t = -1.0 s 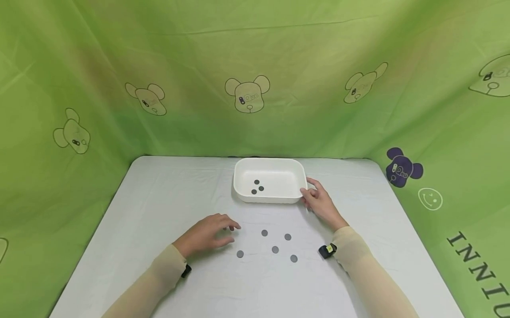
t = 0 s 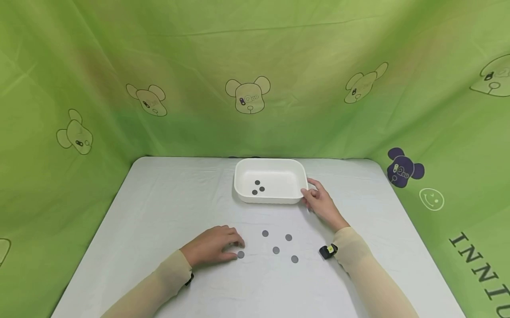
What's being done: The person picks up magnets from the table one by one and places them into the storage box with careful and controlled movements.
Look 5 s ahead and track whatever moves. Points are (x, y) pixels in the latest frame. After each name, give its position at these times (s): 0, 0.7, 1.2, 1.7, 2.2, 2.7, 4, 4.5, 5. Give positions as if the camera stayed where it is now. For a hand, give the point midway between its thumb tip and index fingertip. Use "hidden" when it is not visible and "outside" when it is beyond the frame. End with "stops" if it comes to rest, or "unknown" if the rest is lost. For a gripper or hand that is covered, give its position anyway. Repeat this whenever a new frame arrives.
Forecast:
round dark gray magnet: (241, 254) (240, 255) (241, 255) (241, 256) (242, 258) (242, 257) (243, 215) (246, 193) (248, 185)
left hand: (254, 252) (254, 256) (254, 256) (254, 257) (254, 257) (254, 257) (256, 215) (259, 194) (261, 185)

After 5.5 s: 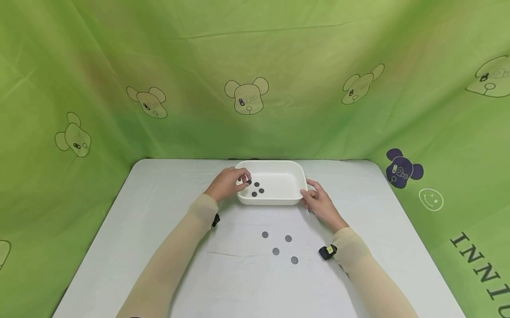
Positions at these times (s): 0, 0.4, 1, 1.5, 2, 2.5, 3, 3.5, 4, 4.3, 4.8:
left hand: (263, 183) (265, 183) (267, 185) (266, 187) (267, 187) (265, 188) (265, 175) (252, 172) (252, 176) stops

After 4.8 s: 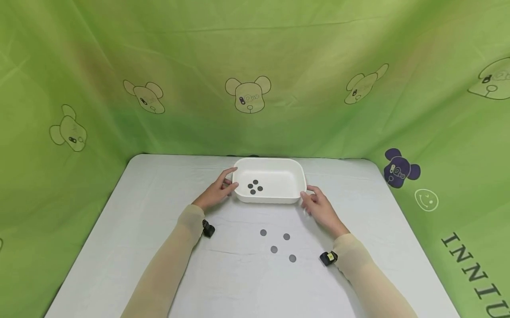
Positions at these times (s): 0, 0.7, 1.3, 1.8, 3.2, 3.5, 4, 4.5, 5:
round dark gray magnet: (287, 237) (287, 237) (287, 237) (287, 237) (285, 237) (285, 238) (285, 239) (284, 236) (284, 219)
right hand: (316, 189) (305, 217) (300, 232) (299, 235) (300, 238) (300, 239) (298, 240) (297, 236) (298, 220)

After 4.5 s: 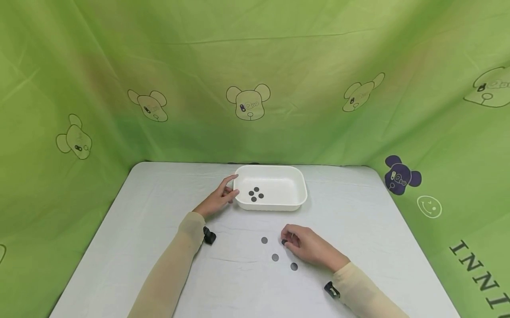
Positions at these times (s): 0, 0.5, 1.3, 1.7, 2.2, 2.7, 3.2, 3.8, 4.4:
round dark gray magnet: (284, 242) (284, 225) (284, 206) (283, 198) (282, 190) (278, 186) (275, 184) (272, 186) (272, 190)
right hand: (298, 242) (299, 225) (298, 207) (298, 199) (296, 191) (292, 187) (289, 185) (286, 187) (286, 189)

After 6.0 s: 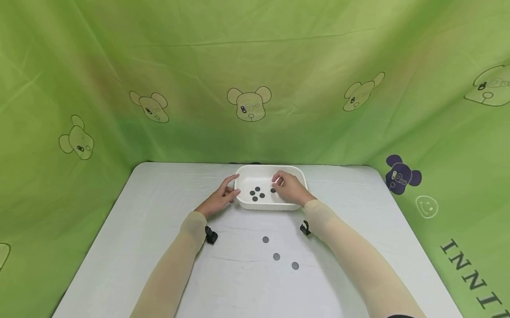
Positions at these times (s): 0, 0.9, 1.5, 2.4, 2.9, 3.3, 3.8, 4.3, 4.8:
right hand: (286, 184) (285, 199) (283, 222) (280, 241) (279, 242) (279, 243) (279, 244) (277, 245) (278, 241)

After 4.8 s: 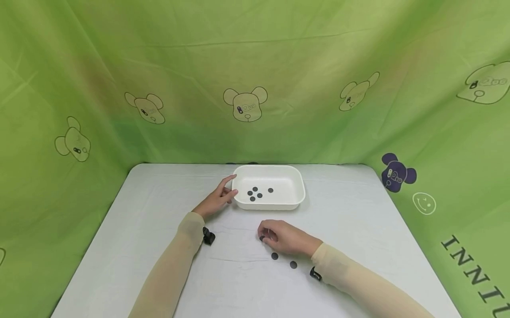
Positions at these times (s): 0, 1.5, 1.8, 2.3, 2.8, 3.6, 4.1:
round dark gray magnet: (262, 238) (272, 196) (273, 192) (272, 187) (273, 187) (272, 191) (271, 193)
right hand: (275, 239) (286, 198) (288, 193) (287, 189) (287, 188) (285, 191) (285, 193)

